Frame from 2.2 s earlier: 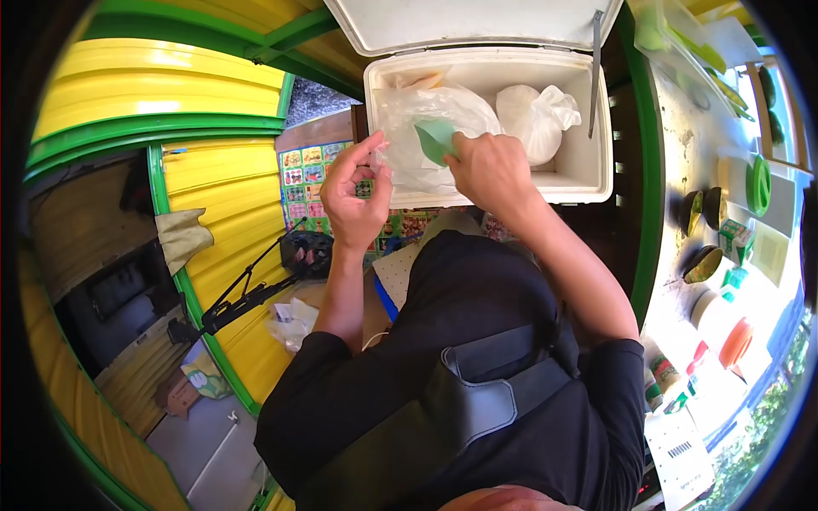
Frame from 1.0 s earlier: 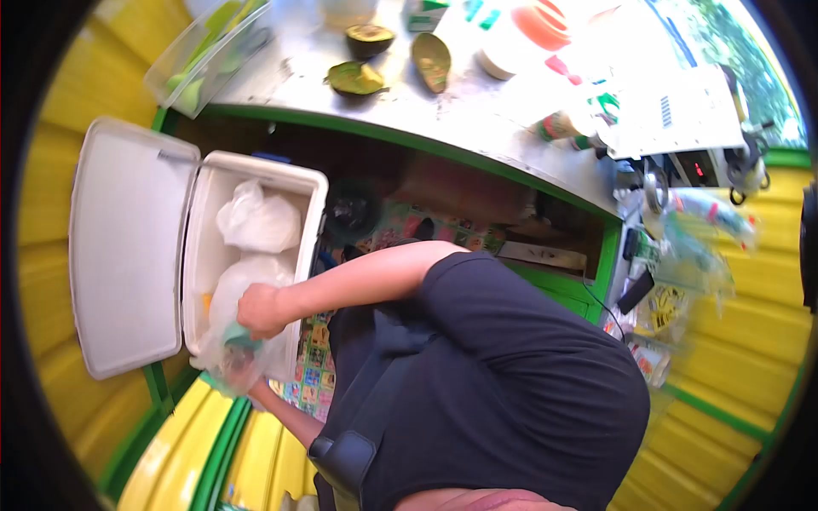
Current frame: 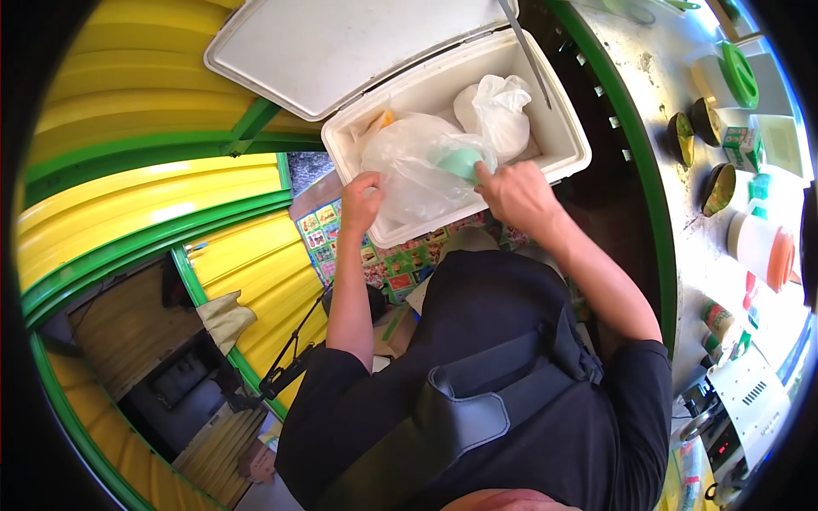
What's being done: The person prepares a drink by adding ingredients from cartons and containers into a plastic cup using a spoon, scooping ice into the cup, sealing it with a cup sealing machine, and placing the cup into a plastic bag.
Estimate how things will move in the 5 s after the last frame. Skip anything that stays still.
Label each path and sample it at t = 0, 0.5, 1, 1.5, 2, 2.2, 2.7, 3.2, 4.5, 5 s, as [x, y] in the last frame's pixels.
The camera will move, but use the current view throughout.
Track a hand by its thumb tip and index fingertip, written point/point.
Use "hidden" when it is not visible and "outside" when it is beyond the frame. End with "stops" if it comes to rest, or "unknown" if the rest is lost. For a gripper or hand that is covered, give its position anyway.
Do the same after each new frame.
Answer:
mint green plastic scoop: [463, 164] [448, 173] [451, 169] [453, 162] [446, 180] [447, 181] [436, 187] [442, 187] [418, 192] [568, 240]
translucent plastic ice bag: [415, 166] [417, 166] [413, 167] [409, 171] [410, 175] [413, 175] [411, 171] [415, 168] [418, 173] [428, 179]
left hand: [380, 190]/[381, 184] [389, 182]/[385, 159] [378, 173]/[372, 157] [359, 186]/[349, 170] [382, 220]/[369, 207] [415, 217]/[396, 210] [406, 209]/[382, 196] [404, 201]/[386, 195] [361, 181]/[362, 171] [329, 139]/[321, 130]
right hand: [487, 186]/[492, 172] [464, 182]/[471, 168] [475, 187]/[484, 170] [466, 184]/[485, 176] [454, 198]/[473, 189] [458, 195]/[478, 188] [453, 195]/[467, 183] [466, 195]/[476, 183] [443, 204]/[448, 192] [600, 279]/[589, 257]

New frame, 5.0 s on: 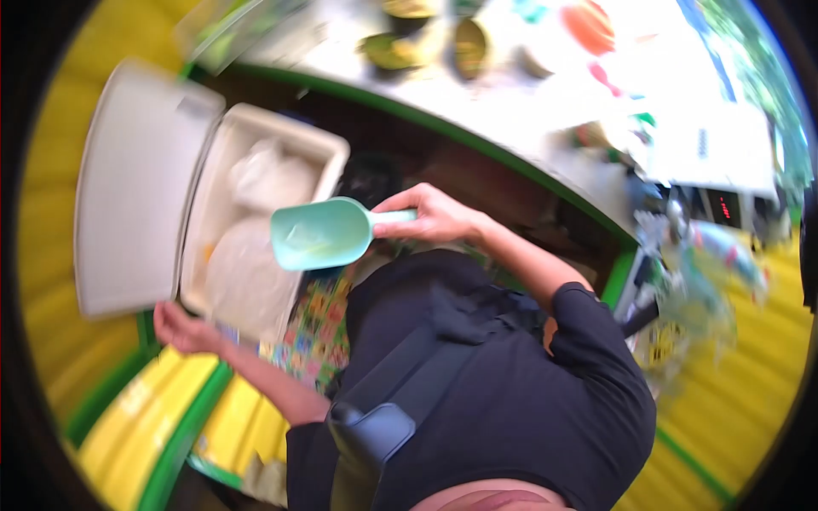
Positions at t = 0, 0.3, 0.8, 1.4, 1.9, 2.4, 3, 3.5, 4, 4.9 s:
mint green plastic scoop: [330, 233] [555, 162] [675, 175] [671, 163] [674, 151] [676, 158] [676, 154] [680, 127] outside hidden
left hand: [166, 305]/[160, 303] [252, 177]/[237, 165] [622, 156]/[603, 107] [619, 155]/[607, 105] [610, 152]/[592, 109] [612, 147]/[597, 113] [608, 146]/[592, 109] [542, 144]/[522, 116] [372, 214]/[351, 209] [541, 139]/[532, 108]
right hand: [380, 233]/[371, 223] [598, 200]/[580, 192] [691, 207]/[680, 205] [688, 189]/[680, 185] [688, 175]/[687, 166] [687, 183]/[688, 174] [684, 184]/[685, 174] [700, 170]/[692, 159] outside [598, 145]/[581, 131]

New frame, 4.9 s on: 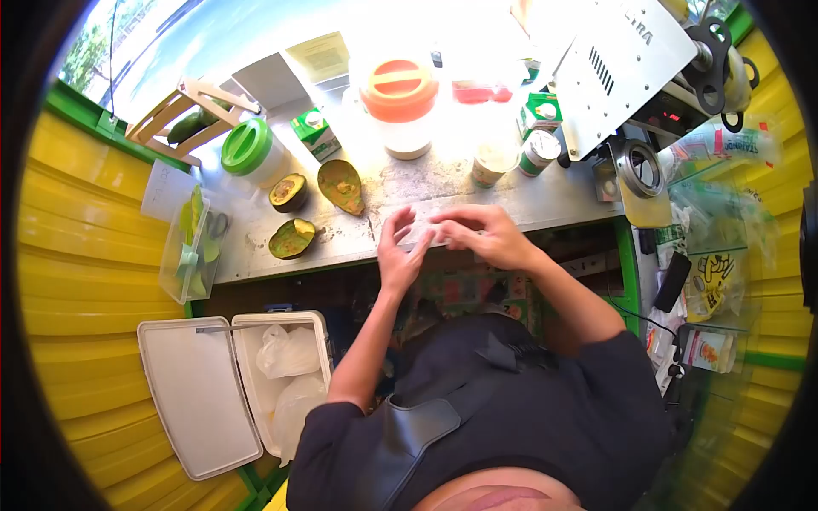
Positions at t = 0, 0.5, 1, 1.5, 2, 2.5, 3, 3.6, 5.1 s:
clear plastic drink cup: [492, 160] [492, 160] [492, 160] [492, 160] [492, 160] [492, 160] [492, 160] [492, 160] [523, 119]
green and white milk can: [538, 152] [538, 152] [538, 152] [538, 152] [541, 151] [548, 141] [521, 130] [535, 115] [534, 153]
left hand: [431, 232]/[408, 210] [338, 95]/[332, 101] [343, 84]/[342, 83] [343, 88]/[349, 87] [330, 103]/[337, 109] [403, 178]/[395, 177] [433, 182]/[424, 181] [480, 191]/[445, 168] [555, 140]/[518, 85]
right hand: [444, 229]/[428, 224] [581, 267]/[574, 259] [545, 256]/[539, 237] [506, 207]/[513, 168] [530, 171]/[557, 146] [540, 157]/[561, 129] [539, 130]/[523, 110] [536, 138]/[543, 98] [523, 169]/[544, 145]

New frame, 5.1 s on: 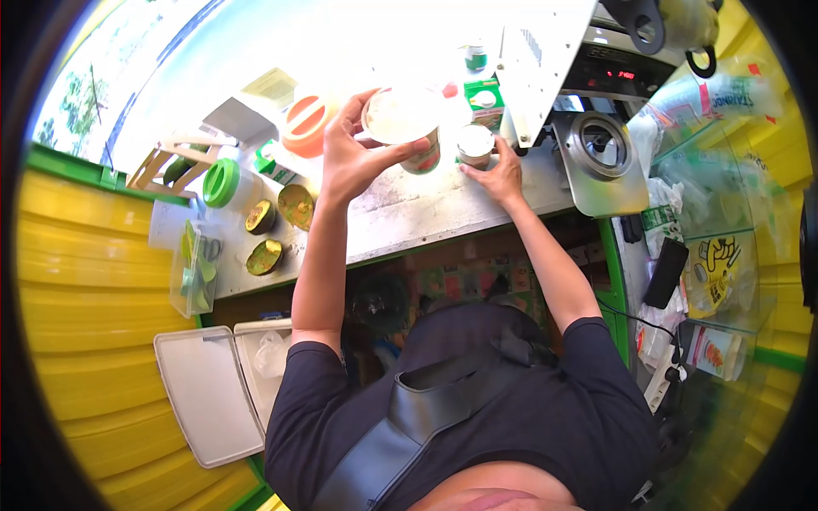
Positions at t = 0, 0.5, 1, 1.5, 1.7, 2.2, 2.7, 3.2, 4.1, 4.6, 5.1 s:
clear plastic drink cup: [406, 125] [605, 111] [608, 133] [597, 143] [597, 143] [597, 143] [597, 143] [594, 118] hidden hidden hidden
cup sealer's sliding metal tray: [602, 160] [602, 160] [602, 160] [602, 160] [602, 160] [602, 160] [603, 166] [593, 143] hidden hidden hidden
left hand: [425, 144]/[389, 93] [634, 139]/[603, 79] [635, 158]/[606, 110] [631, 92]/[602, 43] outside [647, 25]/outside outside outside outside stops
right hand: [461, 167]/[484, 137] [533, 214]/[545, 196] [591, 169]/[604, 155] [581, 170]/[595, 157] [579, 184]/[593, 169] [603, 230]/[594, 224] [609, 220]/[596, 222] [603, 190]/[590, 188] [686, 150]/[666, 152] unknown

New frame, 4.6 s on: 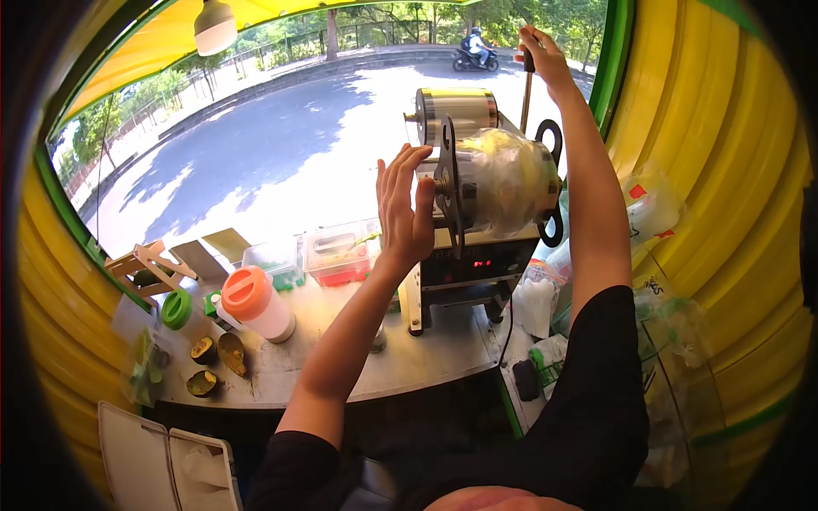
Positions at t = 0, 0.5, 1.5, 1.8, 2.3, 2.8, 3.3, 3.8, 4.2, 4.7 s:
clear plastic drink cup: hidden hidden hidden hidden hidden hidden [463, 293] [474, 323] stops
cup sealer's sliding metal tray: hidden hidden hidden hidden hidden hidden [468, 313] [477, 344] stops
cup sealer's lever with black grip: [529, 57] [619, 201] [611, 264] [616, 191] [528, 61] hidden hidden hidden hidden hidden
left hand: [426, 179]/[427, 150] [430, 178]/[427, 149] [430, 179]/[426, 151] [428, 178]/[425, 152] [428, 178]/[427, 152] [413, 232]/[407, 199] [423, 373]/[427, 371] [464, 422]/[467, 422] [497, 445]/[494, 450] [490, 447]/[474, 455]
right hand: [523, 31]/[528, 29] [670, 215]/[644, 194] [611, 263]/[632, 266] [629, 176]/[640, 175] [539, 57]/[546, 47] [521, 302]/[489, 304] [533, 345]/[496, 350] [523, 395]/[496, 395] unknown

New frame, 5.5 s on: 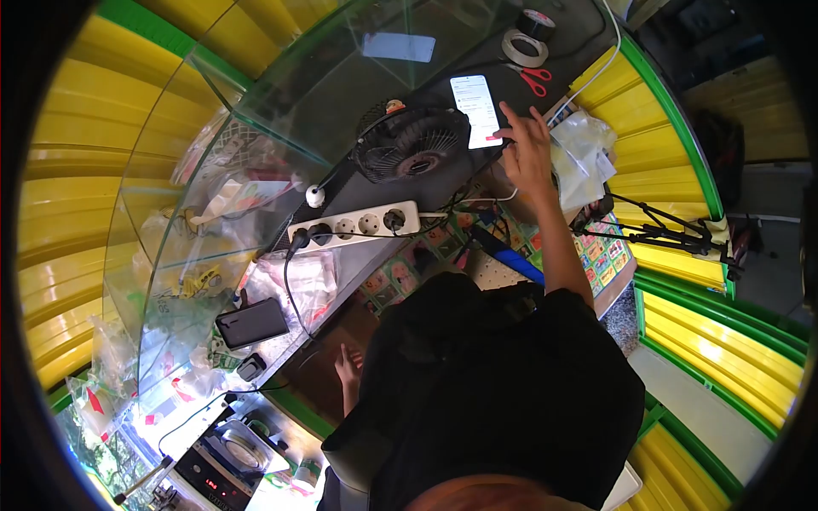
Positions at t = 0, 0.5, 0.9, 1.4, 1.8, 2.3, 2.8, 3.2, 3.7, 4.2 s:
clear plastic drink cup: [243, 451] [243, 451] [243, 451] [243, 451] [241, 451] [231, 458] outside [346, 505] stops
left hand: [343, 344]/[351, 346] [350, 346]/[355, 345] [350, 351]/[355, 351] [295, 420]/[295, 438] [263, 428]/[256, 428] [260, 448]/[248, 449] [325, 497]/[312, 503] outside outside [368, 490]/[359, 493]
right hand: [514, 146]/[505, 103] [529, 138]/[527, 103] [396, 248]/[376, 236] [274, 442]/[258, 444] [252, 471]/[225, 466] [250, 483]/[218, 485] outside outside outside [325, 508]/outside

